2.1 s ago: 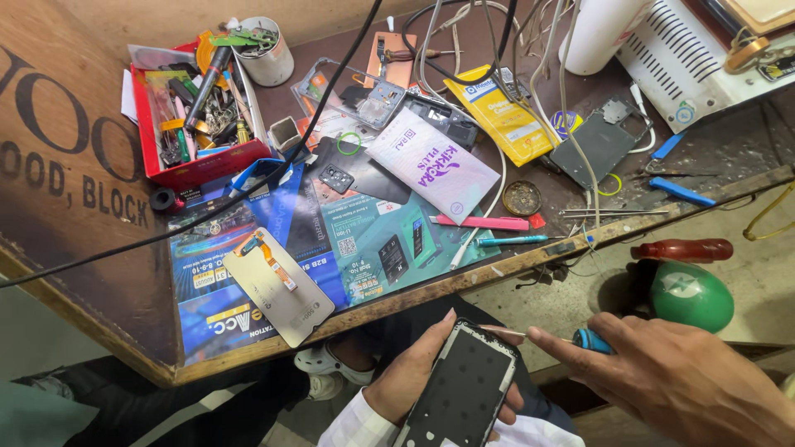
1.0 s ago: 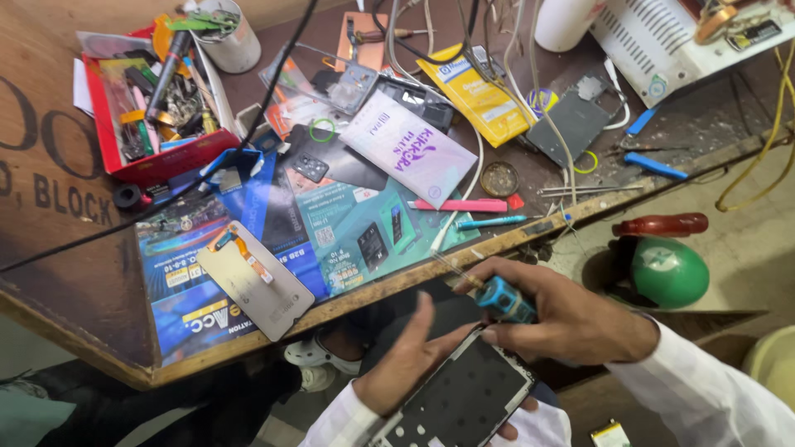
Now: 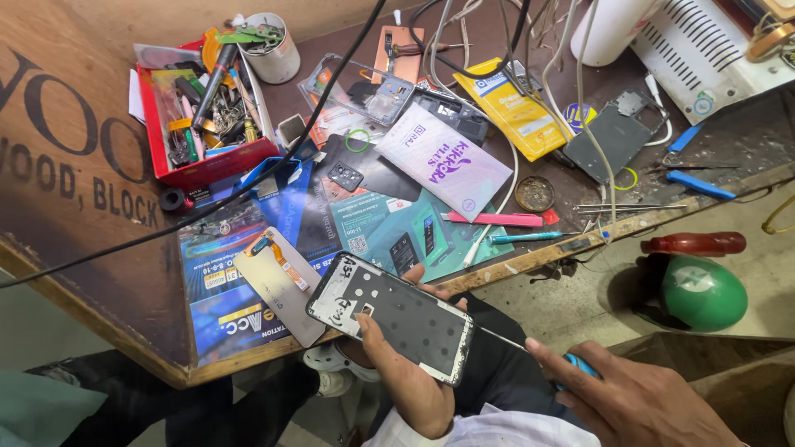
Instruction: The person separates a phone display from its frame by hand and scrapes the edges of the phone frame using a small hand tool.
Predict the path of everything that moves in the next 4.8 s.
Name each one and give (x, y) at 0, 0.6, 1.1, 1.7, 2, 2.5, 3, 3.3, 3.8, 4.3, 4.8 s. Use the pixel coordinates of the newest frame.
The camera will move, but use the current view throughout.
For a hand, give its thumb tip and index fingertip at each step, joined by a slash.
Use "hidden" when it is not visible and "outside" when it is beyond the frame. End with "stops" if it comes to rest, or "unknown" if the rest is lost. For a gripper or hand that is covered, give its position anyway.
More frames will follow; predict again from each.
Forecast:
black and silver phone frame: (390, 318) (401, 324) (406, 325) (404, 323) (401, 323) (416, 325) (410, 325) (411, 328) (420, 341) (428, 365) (427, 371)
blue rotary tool with thin metal rod: (579, 369) (538, 343) (536, 342) (535, 352) (530, 350) (512, 342) (507, 335) (499, 330) (518, 318) (577, 312) (567, 305)
left hand: (357, 318)/(414, 271) (359, 324)/(420, 282) (361, 324)/(420, 284) (362, 321)/(422, 282) (359, 321)/(415, 280) (375, 324)/(425, 287) (368, 326)/(420, 290) (370, 335)/(415, 295) (358, 334)/(443, 312) (364, 320)/(462, 357) (373, 323)/(464, 365)
right hand: (567, 404)/(542, 344) (525, 377)/(503, 322) (514, 371)/(492, 315) (514, 383)/(496, 326) (511, 376)/(495, 320) (492, 368)/(472, 306) (488, 361)/(475, 308) (484, 358)/(460, 291) (505, 347)/(476, 280) (590, 339)/(538, 299) (585, 327)/(525, 292)

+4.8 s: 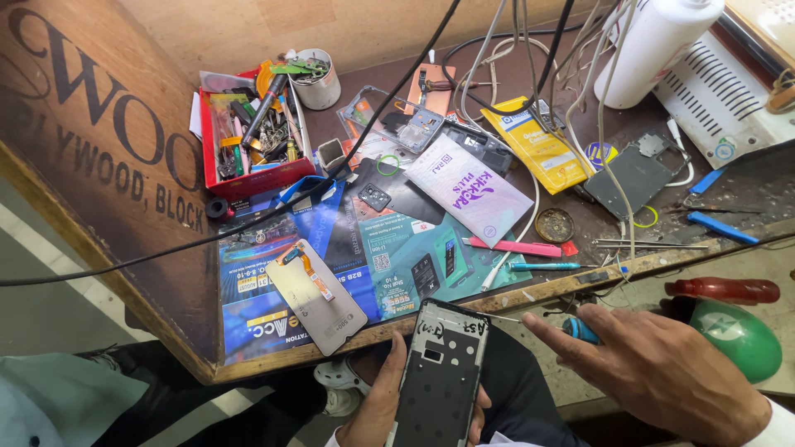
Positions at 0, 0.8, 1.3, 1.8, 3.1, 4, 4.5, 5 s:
black and silver phone frame: (440, 381) (448, 379) (454, 380) (458, 366) (378, 351) (366, 345) (357, 349) (376, 387)
blue rotary tool with thin metal rod: (581, 330) (564, 322) (576, 321) (562, 310) (523, 367) (520, 380) (517, 388) (491, 424)
left hand: (392, 330)/(476, 379) (404, 329)/(486, 362) (412, 329)/(491, 361) (415, 323)/(489, 335) (422, 315)/(404, 280) (407, 318)/(398, 283) (399, 316)/(386, 279) (357, 315)/(393, 280)
right hand: (599, 354)/(540, 314) (565, 349)/(517, 301) (570, 351)/(537, 290) (531, 338)/(513, 287) (498, 390)/(478, 322) (499, 402)/(482, 340) (500, 411)/(478, 345) (497, 425)/(478, 379)

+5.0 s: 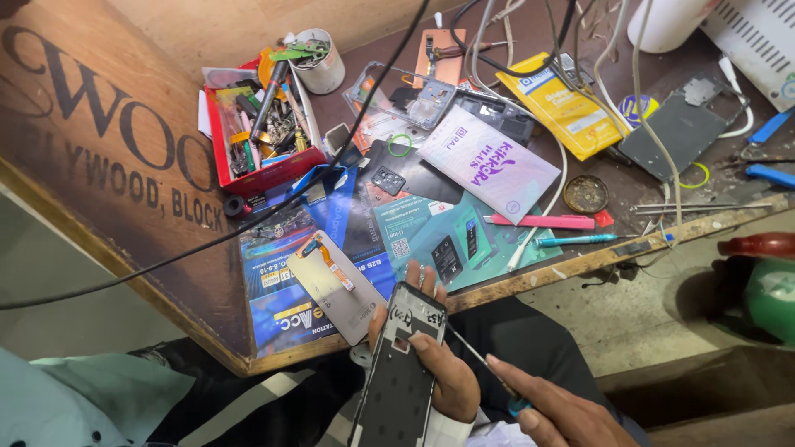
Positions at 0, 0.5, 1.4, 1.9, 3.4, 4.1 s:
black and silver phone frame: (400, 372) (406, 378) (467, 381) (463, 360) (455, 356) (457, 365)
blue rotary tool with thin metal rod: (519, 405) (517, 368) (526, 303) (520, 389) (527, 351) (552, 354)
left hand: (375, 302)/(410, 263) (423, 348)/(384, 314) (401, 321)/(476, 309) (389, 323)/(446, 289) (385, 309)/(452, 286) (393, 317)/(460, 294)
right hand: (526, 407)/(504, 359) (514, 371)/(484, 325) (500, 332)/(496, 285) (524, 400)/(506, 337) (519, 365)/(500, 301) (530, 374)/(504, 310)

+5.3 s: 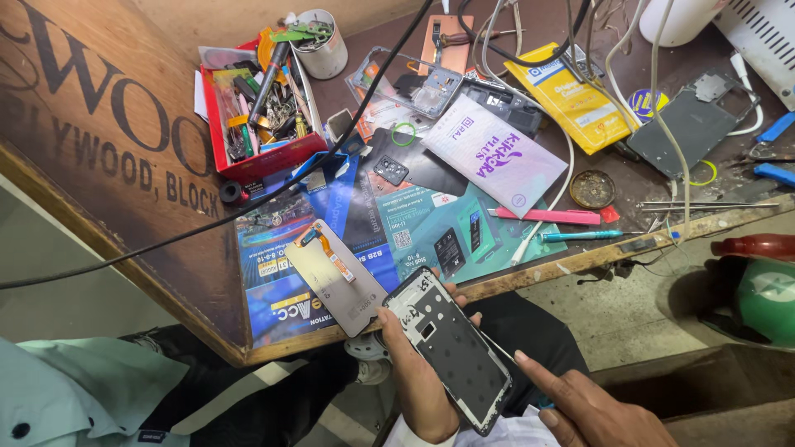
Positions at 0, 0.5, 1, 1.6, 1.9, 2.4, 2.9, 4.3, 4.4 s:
black and silver phone frame: (446, 350) (440, 344) (440, 346) (444, 350) (440, 344) (444, 347) (461, 355) (455, 370) (464, 365)
blue rotary tool with thin metal rod: (550, 405) (549, 407) (527, 394) (535, 395) (531, 384) (529, 379) (526, 370) (579, 374) (573, 374)
left hand: (377, 312)/(430, 278) (369, 318)/(414, 279) (368, 317)/(414, 277) (371, 317)/(419, 281) (367, 315)/(416, 276) (368, 314)/(417, 280) (238, 288)/(300, 267) (118, 112)/(279, 169) (125, 123)/(261, 172)
right hand: (543, 408)/(528, 353) (541, 413)/(527, 358) (527, 406)/(505, 337) (529, 412)/(507, 343) (522, 406)/(502, 338) (520, 403)/(498, 329) (517, 388)/(495, 319) (566, 407)/(544, 345) (558, 405)/(539, 346)

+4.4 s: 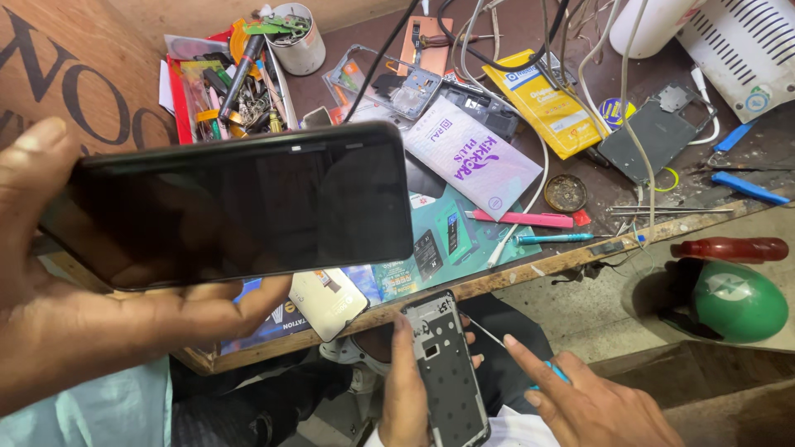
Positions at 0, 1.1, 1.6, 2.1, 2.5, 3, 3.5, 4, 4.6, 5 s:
black and silver phone frame: (446, 372) (449, 374) (463, 369) (459, 367) (458, 364) (455, 362) (455, 362) (452, 369) stops
blue rotary tool with thin metal rod: (551, 376) (511, 369) (522, 376) (516, 366) (516, 358) (514, 361) (509, 360) (526, 373) (503, 387) (494, 377)
left hand: (93, 123)/(241, 175) (346, 229)/(385, 155) (281, 112)/(290, 89) (284, 107)/(321, 115) (323, 216)/(362, 206) (395, 330)/(438, 307) (395, 327)/(441, 304) (384, 328)/(435, 300) (381, 342)/(423, 302) (375, 341)/(424, 304)
right hand: (536, 406)/(519, 348) (507, 379)/(489, 315) (510, 396)/(492, 330) (499, 384)/(485, 323) (501, 374)/(488, 313) (501, 379)/(489, 322) (498, 376)/(485, 318) (523, 373)/(516, 322) (504, 396)/(492, 346) (492, 385)/(476, 327)

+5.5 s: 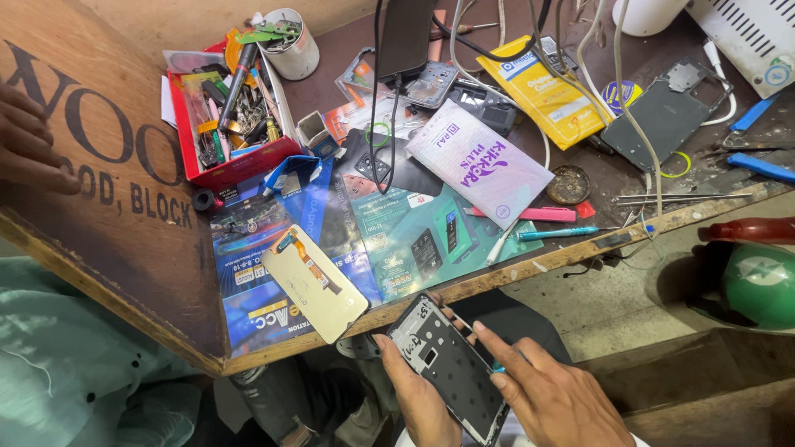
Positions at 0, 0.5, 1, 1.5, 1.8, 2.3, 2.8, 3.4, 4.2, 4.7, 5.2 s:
black and silver phone frame: (450, 369) (452, 368) (451, 371) (441, 373) (448, 370) (450, 371) (466, 377) (489, 365) (483, 364) (433, 373) (413, 362)
blue rotary tool with thin metal rod: (502, 366) (512, 362) (514, 360) (518, 371) (514, 361) (511, 357) (528, 367) (541, 368) (548, 350) (508, 356) (586, 413)
left hand: (375, 338)/(430, 299) (380, 342)/(426, 302) (371, 332)/(433, 295) (372, 329)/(431, 299) (377, 330)/(435, 300) (377, 329)/(437, 297) (393, 328)/(457, 310) (435, 317)/(428, 293) (354, 370)/(350, 370) (350, 331)/(426, 305) (331, 352)/(397, 305)
right hand: (500, 380)/(480, 318) (499, 383)/(478, 323) (506, 373)/(490, 310) (516, 379)/(501, 322) (504, 380)/(483, 321) (504, 369)/(494, 312) (505, 387)/(498, 327) (512, 390)/(503, 336) (523, 382)/(511, 325) (486, 384)/(478, 337) (581, 444)/(542, 375)

